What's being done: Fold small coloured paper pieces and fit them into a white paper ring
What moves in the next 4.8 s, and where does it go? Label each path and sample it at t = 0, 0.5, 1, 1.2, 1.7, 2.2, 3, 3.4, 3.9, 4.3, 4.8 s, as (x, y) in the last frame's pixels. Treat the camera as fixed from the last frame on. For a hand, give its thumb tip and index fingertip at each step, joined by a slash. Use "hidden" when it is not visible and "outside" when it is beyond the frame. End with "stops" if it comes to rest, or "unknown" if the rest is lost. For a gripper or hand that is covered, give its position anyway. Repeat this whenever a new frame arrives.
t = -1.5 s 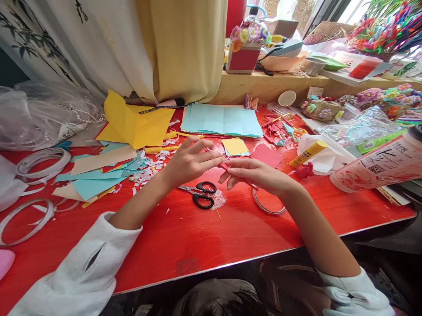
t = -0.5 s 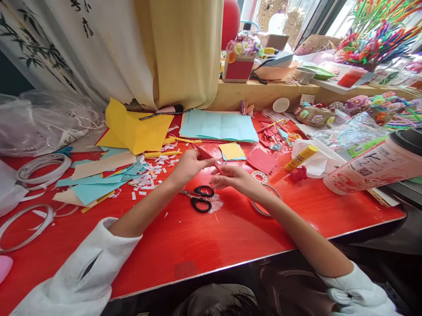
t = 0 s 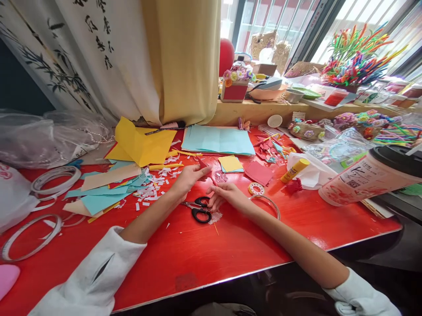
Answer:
red folded paper piece: (206, 169) (202, 170) (202, 170) (200, 170) (202, 165) (203, 165) (205, 162) (204, 156) (207, 158) (222, 162) (221, 162)
left hand: (212, 168)/(212, 173) (207, 164)/(210, 170) (204, 158)/(208, 163) (198, 154)/(203, 161) (210, 165)/(209, 172) (211, 166)/(211, 174) (216, 171)/(211, 180) (218, 172)/(212, 179) (222, 178)/(214, 185) (231, 188)/(226, 194) (230, 190)/(232, 193)
right hand: (210, 187)/(207, 195) (209, 189)/(203, 201) (209, 188)/(203, 201) (211, 188)/(206, 196) (212, 186)/(210, 195) (214, 183)/(212, 193) (217, 181)/(209, 187) (218, 181)/(213, 187) (218, 181)/(219, 190) (221, 178)/(221, 183) (220, 179)/(223, 186)

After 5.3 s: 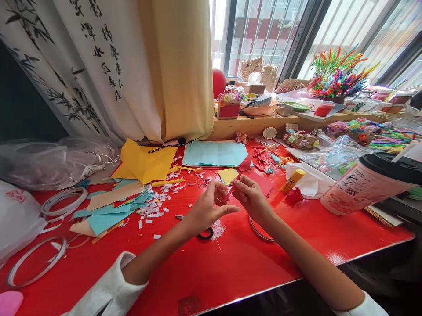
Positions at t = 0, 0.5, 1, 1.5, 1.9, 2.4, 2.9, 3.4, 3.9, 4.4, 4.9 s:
red folded paper piece: (243, 169) (235, 171) (236, 177) (235, 180) (239, 179) (238, 206) (240, 183) (234, 184) (233, 187) (237, 182) (235, 179)
left hand: (240, 209)/(231, 193) (221, 202)/(225, 209) (217, 202)/(221, 206) (217, 202)/(217, 208) (215, 190)/(212, 183) (219, 191)/(220, 200) (217, 189)/(220, 192) (217, 192)/(218, 201) (218, 195)/(213, 209) (219, 194)/(212, 185) (219, 197)/(217, 184)
right hand: (233, 182)/(240, 189) (225, 192)/(233, 200) (224, 192)/(229, 199) (221, 194)/(229, 201) (224, 188)/(229, 195) (220, 201)/(222, 201) (220, 191)/(219, 196) (223, 195)/(223, 203) (221, 201)/(225, 209) (224, 188)/(224, 195) (223, 189)/(226, 200)

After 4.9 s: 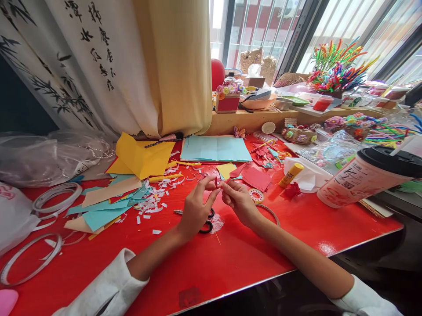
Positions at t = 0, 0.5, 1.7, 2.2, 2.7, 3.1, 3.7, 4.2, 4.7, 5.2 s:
red folded paper piece: (234, 174) (246, 165) (244, 162) (265, 144) (233, 160) (241, 157) (230, 187) (202, 191) stops
white tape ring: (264, 219) (264, 219) (264, 219) (265, 219) (234, 194) (238, 194) (223, 206) (211, 189) (207, 181) (184, 176)
black-handled scissors: (203, 220) (203, 220) (203, 220) (203, 220) (203, 220) (203, 220) (203, 220) (195, 222) (207, 213) (221, 179)
left hand: (219, 191)/(216, 179) (197, 177)/(207, 166) (204, 221)/(214, 213) (246, 223)/(251, 221) (228, 184)/(229, 192) (224, 183)/(230, 184) (224, 176)/(221, 175) (222, 180)/(221, 172) (210, 167)/(214, 151) (193, 150)/(194, 147)
right hand: (222, 183)/(225, 194) (235, 173)/(232, 180) (243, 163)/(244, 172) (255, 157)/(250, 168) (227, 175)/(230, 185) (236, 168)/(239, 177) (218, 200)/(228, 207) (200, 234)/(197, 219) (210, 224)/(198, 211) (219, 189)/(217, 177)

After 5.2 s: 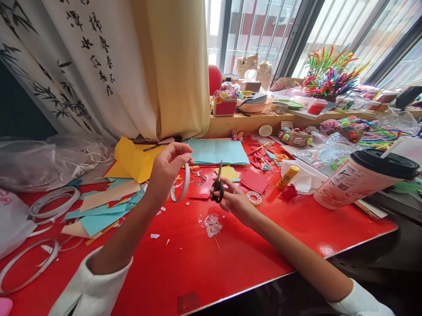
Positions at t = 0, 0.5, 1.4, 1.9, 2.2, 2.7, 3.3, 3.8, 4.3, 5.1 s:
red folded paper piece: (200, 195) (200, 195) (200, 195) (200, 195) (200, 195) (200, 195) (200, 195) (200, 195) (200, 195) (211, 179)
white tape ring: (181, 182) (197, 188) (194, 202) (201, 203) (202, 215) (213, 219) (211, 197) (208, 197) (185, 210) (185, 210)
black-handled scissors: (218, 183) (234, 184) (229, 194) (235, 195) (238, 198) (239, 197) (238, 195) (232, 198) (199, 239) (195, 235)
left hand: (190, 155)/(192, 152) (206, 169)/(205, 167) (209, 184)/(218, 170) (210, 191)/(220, 173) (214, 199)/(228, 176) (220, 201)/(231, 171) (212, 172)/(218, 167) (212, 175)/(211, 179) (207, 174)/(209, 162) (211, 185)/(208, 164)
right hand: (216, 193)/(215, 181) (229, 192)/(222, 178) (222, 208)/(217, 198) (232, 210)/(226, 200) (236, 216)/(230, 205) (235, 211)/(231, 203) (232, 210)/(242, 204) (225, 211)/(236, 207) (211, 243)/(195, 223) (220, 186)/(219, 173)

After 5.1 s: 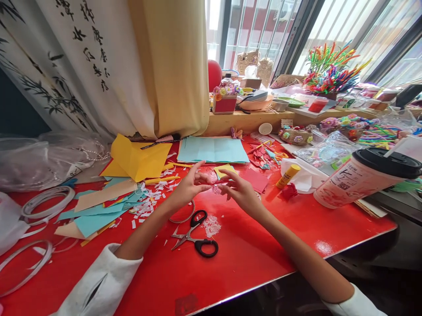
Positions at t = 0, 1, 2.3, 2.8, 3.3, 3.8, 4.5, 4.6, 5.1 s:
red folded paper piece: (210, 178) (248, 211) (231, 161) (223, 180) (225, 191) (230, 200) (221, 191) (221, 191) (226, 190)
left hand: (210, 185)/(207, 162) (219, 183)/(220, 166) (220, 182)/(216, 165) (216, 176)/(215, 179) (220, 179)/(222, 183) (219, 178)/(221, 183) (220, 181)/(222, 185) (220, 180)/(222, 183) (219, 179)/(222, 178)
right hand: (220, 185)/(218, 172) (220, 187)/(213, 191) (222, 191)/(215, 186) (222, 185)/(215, 190) (220, 191)/(215, 191) (221, 191)/(216, 191) (222, 189)/(216, 191) (222, 189)/(216, 191) (225, 185)/(219, 188)

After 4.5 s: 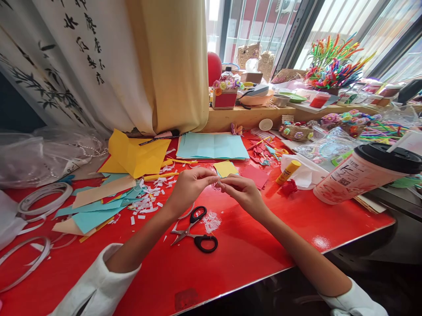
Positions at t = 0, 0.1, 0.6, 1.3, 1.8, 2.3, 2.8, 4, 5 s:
red folded paper piece: (222, 186) (222, 186) (226, 185) (232, 195) (226, 190) (220, 187) (236, 198) (221, 182) (221, 183)
left hand: (220, 176)/(222, 181) (220, 176)/(222, 179) (219, 174)/(222, 173) (222, 176)/(222, 183) (218, 172)/(217, 181) (223, 180)/(218, 189) (214, 181)/(219, 178) stops
right hand: (222, 185)/(215, 187) (222, 185)/(215, 187) (225, 181)/(219, 183) (224, 182)/(221, 189) (221, 189)/(215, 188) (219, 193)/(216, 193) (222, 187)/(219, 187) (224, 186)/(219, 182) (225, 183)/(221, 183)

